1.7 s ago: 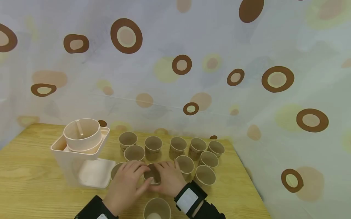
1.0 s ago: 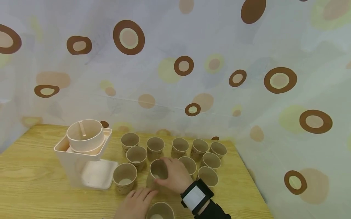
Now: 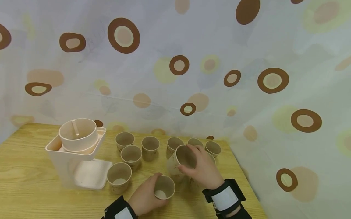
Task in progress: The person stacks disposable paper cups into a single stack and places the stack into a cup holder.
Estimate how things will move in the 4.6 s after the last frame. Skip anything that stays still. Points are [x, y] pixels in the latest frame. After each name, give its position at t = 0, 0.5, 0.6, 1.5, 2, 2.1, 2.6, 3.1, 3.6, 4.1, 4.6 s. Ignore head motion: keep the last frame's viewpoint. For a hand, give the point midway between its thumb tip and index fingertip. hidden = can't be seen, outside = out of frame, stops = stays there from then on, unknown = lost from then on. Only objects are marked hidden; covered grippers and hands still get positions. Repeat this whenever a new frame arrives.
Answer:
brown paper cup: [183, 160] [172, 169] [171, 170] [166, 178] [166, 179] stops
right hand: [187, 153] [176, 162] [174, 164] [169, 174] [169, 175] [169, 175] [169, 176] [168, 177] [167, 179] [176, 174] [206, 170]

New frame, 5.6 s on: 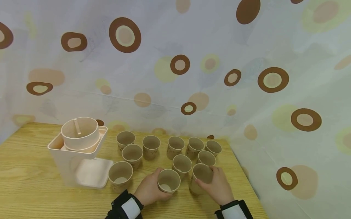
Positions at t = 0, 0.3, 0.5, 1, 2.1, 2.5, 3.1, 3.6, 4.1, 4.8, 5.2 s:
brown paper cup: [201, 176] [202, 172] [201, 170] [193, 168] [176, 169] [173, 173] [170, 177] stops
right hand: [205, 171] [205, 167] [204, 164] [196, 162] [180, 163] [177, 168] [174, 173] [175, 175] stops

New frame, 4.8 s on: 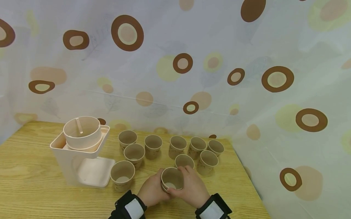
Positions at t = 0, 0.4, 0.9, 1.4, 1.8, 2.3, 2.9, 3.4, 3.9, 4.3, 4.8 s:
brown paper cup: [169, 189] [169, 189] [170, 190] [170, 190] [170, 190] [171, 190] [169, 187] [167, 187] [168, 185] [170, 183] [171, 181]
brown paper cup: [184, 161] [184, 161] [184, 161] [184, 161] [184, 161] [184, 161] [184, 161] [185, 165] [191, 165] [196, 165] [199, 163]
left hand: [176, 181] [176, 181] [175, 182] [176, 181] [176, 182] [176, 177] [173, 177] [171, 176] [173, 175] [175, 173] [176, 171]
right hand: [177, 177] [177, 177] [177, 177] [177, 178] [177, 179] [177, 179] [193, 160] [188, 162] [194, 161] [197, 160] [200, 158]

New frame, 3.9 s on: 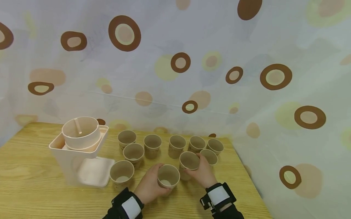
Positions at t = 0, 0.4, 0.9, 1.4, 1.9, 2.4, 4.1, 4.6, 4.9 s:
brown paper cup: [167, 184] [169, 182] [171, 180] [173, 178] stops
brown paper cup: [168, 176] [170, 173] [172, 172] [174, 169] [176, 169] [174, 172] hidden hidden hidden
brown paper cup: [189, 164] [192, 163] [195, 161] [197, 158] [191, 156] [183, 158] [178, 165] stops
left hand: [172, 174] [174, 172] [176, 171] [178, 168] stops
right hand: [194, 160] [196, 159] [199, 157] [202, 153] [195, 153] [188, 155] [181, 163] stops

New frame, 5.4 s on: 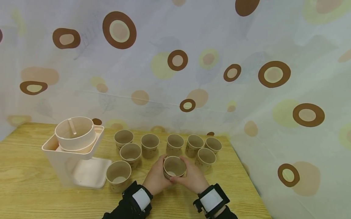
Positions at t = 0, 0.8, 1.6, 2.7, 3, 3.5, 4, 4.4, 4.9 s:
brown paper cup: [206, 159] [206, 159] [204, 157] [201, 157] [200, 155] [199, 155] [202, 157] [202, 156] [196, 155]
right hand: [179, 164] [183, 159] [208, 152] [206, 151] [205, 149] [205, 148] [206, 149] [205, 149] [201, 148]

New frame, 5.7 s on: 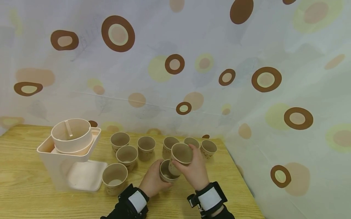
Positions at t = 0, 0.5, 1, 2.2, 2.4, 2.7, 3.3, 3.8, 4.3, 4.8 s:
brown paper cup: [181, 156] [176, 158] [174, 159] [171, 163] [171, 163] [171, 164] [171, 165] [170, 167] stops
right hand: [185, 151] [180, 151] [177, 153] [175, 159] [175, 159] [174, 160] [174, 161] [174, 162] stops

